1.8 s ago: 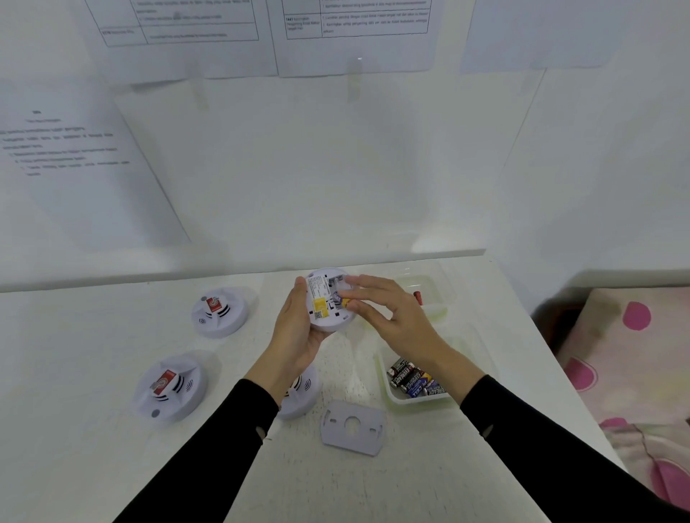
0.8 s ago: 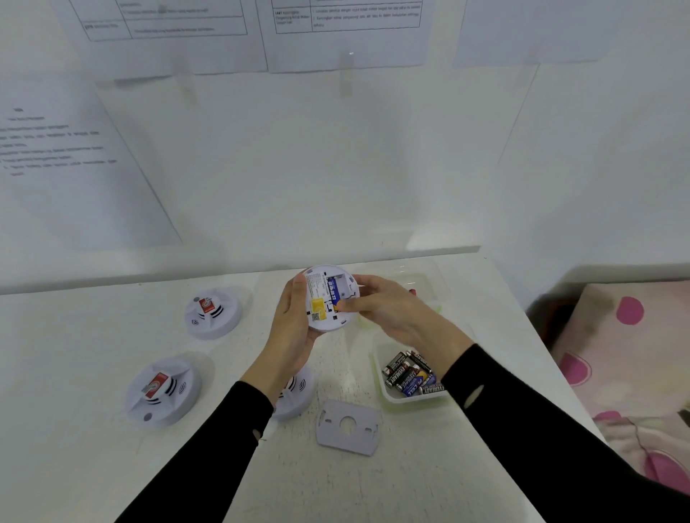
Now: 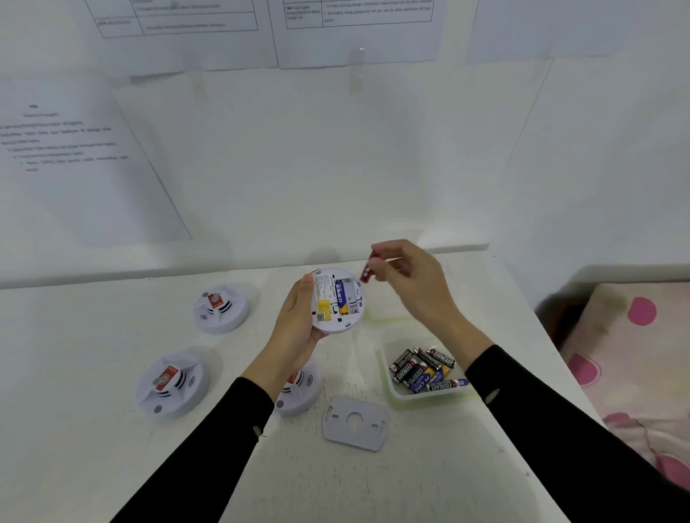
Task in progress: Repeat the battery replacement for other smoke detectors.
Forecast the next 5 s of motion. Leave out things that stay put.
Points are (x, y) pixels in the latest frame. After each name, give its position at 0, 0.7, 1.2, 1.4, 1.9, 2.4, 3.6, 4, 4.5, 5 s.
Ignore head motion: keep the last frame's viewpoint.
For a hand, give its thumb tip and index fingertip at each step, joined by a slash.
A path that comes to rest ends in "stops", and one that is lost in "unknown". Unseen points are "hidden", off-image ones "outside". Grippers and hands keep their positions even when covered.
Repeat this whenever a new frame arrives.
white round smoke detector: (336, 300) (337, 306) (298, 349) (287, 363) (284, 388) (280, 397) (85, 358) (96, 350) (93, 333) (128, 315)
blue and yellow battery: (341, 297) (344, 303) (304, 347) (294, 360) (295, 385) hidden hidden hidden hidden hidden
red battery: (369, 267) (353, 302) (315, 349) (303, 362) hidden hidden hidden hidden hidden hidden
white plastic mounting plate: (355, 423) (355, 423) (355, 423) (350, 426) (331, 401) (279, 392) (94, 353) (103, 346) (99, 334) hidden
left hand: (309, 278)/(326, 276) (310, 280)/(330, 278) (265, 327)/(286, 319) (251, 344)/(272, 333) (250, 362)/(282, 350) (261, 393)/(281, 358) (39, 375)/(66, 335) (65, 358)/(81, 335) (59, 335)/(76, 320) (104, 320)/(110, 308)
right hand: (373, 260)/(372, 249) (361, 306)/(357, 283) (350, 427)/(340, 410) (349, 449)/(345, 417) (328, 434)/(325, 385) (281, 396)/(280, 339) (101, 338)/(112, 342) (104, 335)/(106, 329) (107, 325)/(123, 295) (161, 331)/(136, 317)

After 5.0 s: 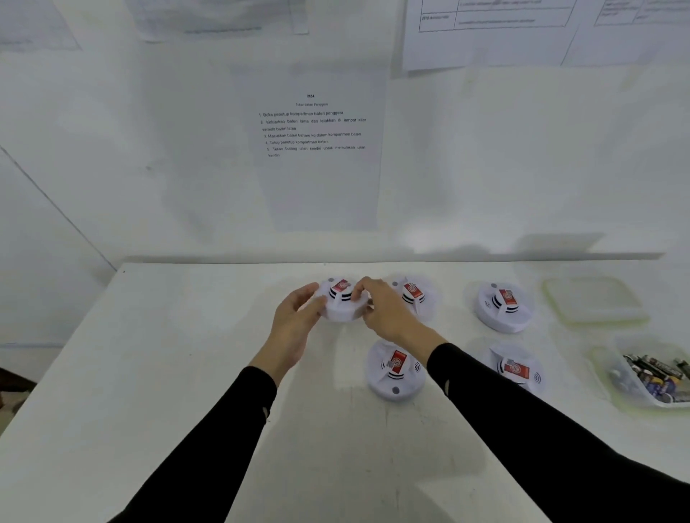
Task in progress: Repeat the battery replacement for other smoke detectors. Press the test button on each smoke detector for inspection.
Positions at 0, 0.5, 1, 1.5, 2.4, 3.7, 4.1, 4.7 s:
left hand: (324, 301)/(318, 290) (332, 320)/(306, 296) (307, 309)/(303, 299) (329, 313)/(330, 295) (339, 319)/(324, 286) (339, 317)/(321, 287) (336, 314)/(322, 287) (319, 300)/(319, 288)
right hand: (372, 316)/(354, 301) (358, 308)/(356, 294) (360, 310)/(364, 284) (353, 324)/(357, 286) (344, 334)/(348, 282) stops

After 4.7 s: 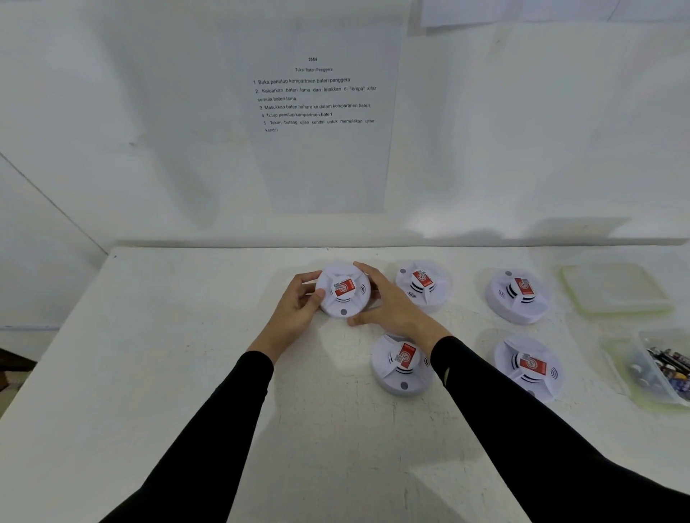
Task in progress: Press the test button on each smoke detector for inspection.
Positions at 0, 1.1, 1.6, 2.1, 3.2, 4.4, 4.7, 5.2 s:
left hand: (323, 289)/(322, 275) (318, 291)/(318, 274) (316, 292)/(300, 265) (312, 293)/(305, 273) (410, 283)/(409, 267) (414, 291)/(408, 268) stops
right hand: (349, 325)/(355, 269) (349, 325)/(356, 268) (343, 322)/(359, 269) (405, 267)/(434, 258) (440, 300)/(448, 268) (438, 302)/(446, 265) (438, 304)/(446, 266) (455, 279)/(445, 266)

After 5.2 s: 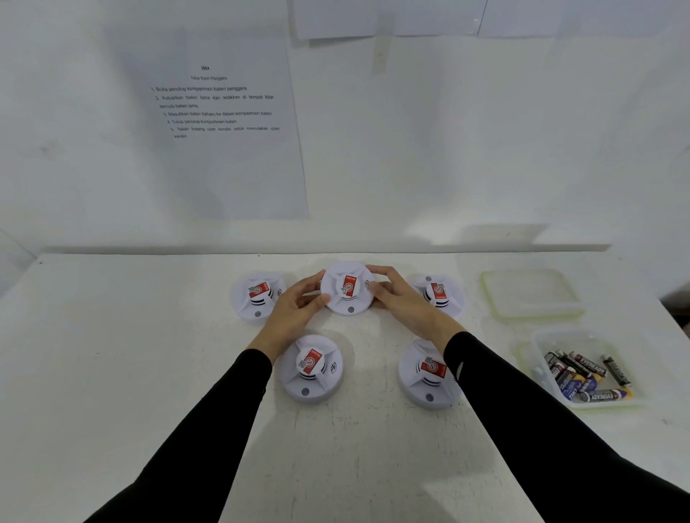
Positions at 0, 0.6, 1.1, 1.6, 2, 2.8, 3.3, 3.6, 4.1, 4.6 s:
left hand: (330, 297)/(326, 273) (330, 297)/(326, 274) (331, 297)/(326, 273) (331, 297)/(329, 276) (328, 294)/(322, 278) (420, 268)/(425, 272) (413, 282)/(416, 281) (414, 291)/(414, 282) stops
right hand: (369, 284)/(363, 271) (370, 285)/(365, 272) (370, 286)/(364, 272) (372, 287)/(367, 275) (389, 280)/(382, 267) (466, 320)/(478, 299) (447, 314)/(462, 277) stops

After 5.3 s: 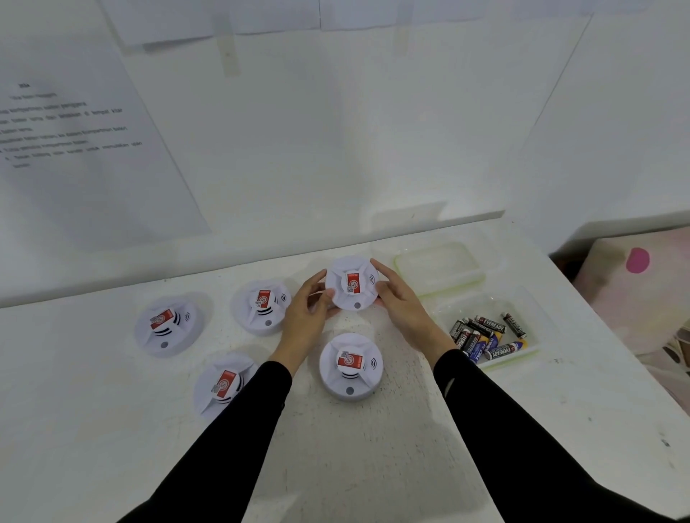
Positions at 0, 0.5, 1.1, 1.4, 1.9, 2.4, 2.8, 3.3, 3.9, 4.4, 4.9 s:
white round smoke detector: (224, 386) (224, 386) (224, 386) (224, 386) (224, 386) (224, 386) (225, 397) (203, 428) stops
left hand: (330, 289)/(324, 273) (331, 288)/(326, 269) (330, 291)/(324, 272) (329, 291)/(324, 272) (327, 295)/(320, 281) (236, 331)/(245, 313) (189, 395)/(201, 381) (175, 441)/(179, 414) (174, 442)/(176, 408) stops
right hand: (376, 282)/(369, 261) (377, 283)/(371, 260) (377, 283)/(371, 260) (375, 283)/(370, 262) (375, 287)/(375, 280) (342, 317)/(324, 303) (253, 395)/(254, 376) (210, 454)/(234, 393) (206, 457)/(233, 397) stops

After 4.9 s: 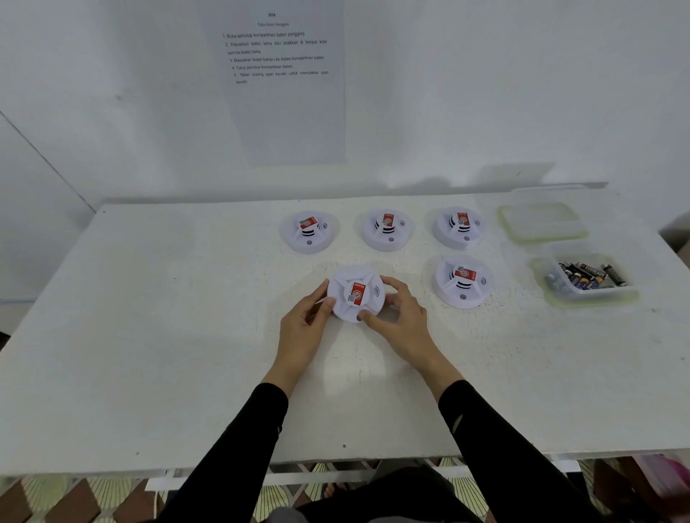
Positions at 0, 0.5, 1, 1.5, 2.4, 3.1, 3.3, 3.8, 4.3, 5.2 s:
left hand: (332, 300)/(328, 281) (330, 300)/(327, 282) (331, 300)/(327, 282) (330, 300)/(327, 281) (323, 291)/(320, 280) (433, 263)/(424, 258) (442, 267)/(442, 257) (445, 273)/(438, 257) stops
right hand: (356, 312)/(375, 276) (383, 294)/(376, 277) (382, 294)/(375, 276) (382, 292)/(375, 274) (379, 286)/(376, 271) (482, 291)/(489, 273) (478, 286)/(481, 265) (473, 291)/(481, 257) (474, 288)/(480, 259) (478, 287)/(480, 258)

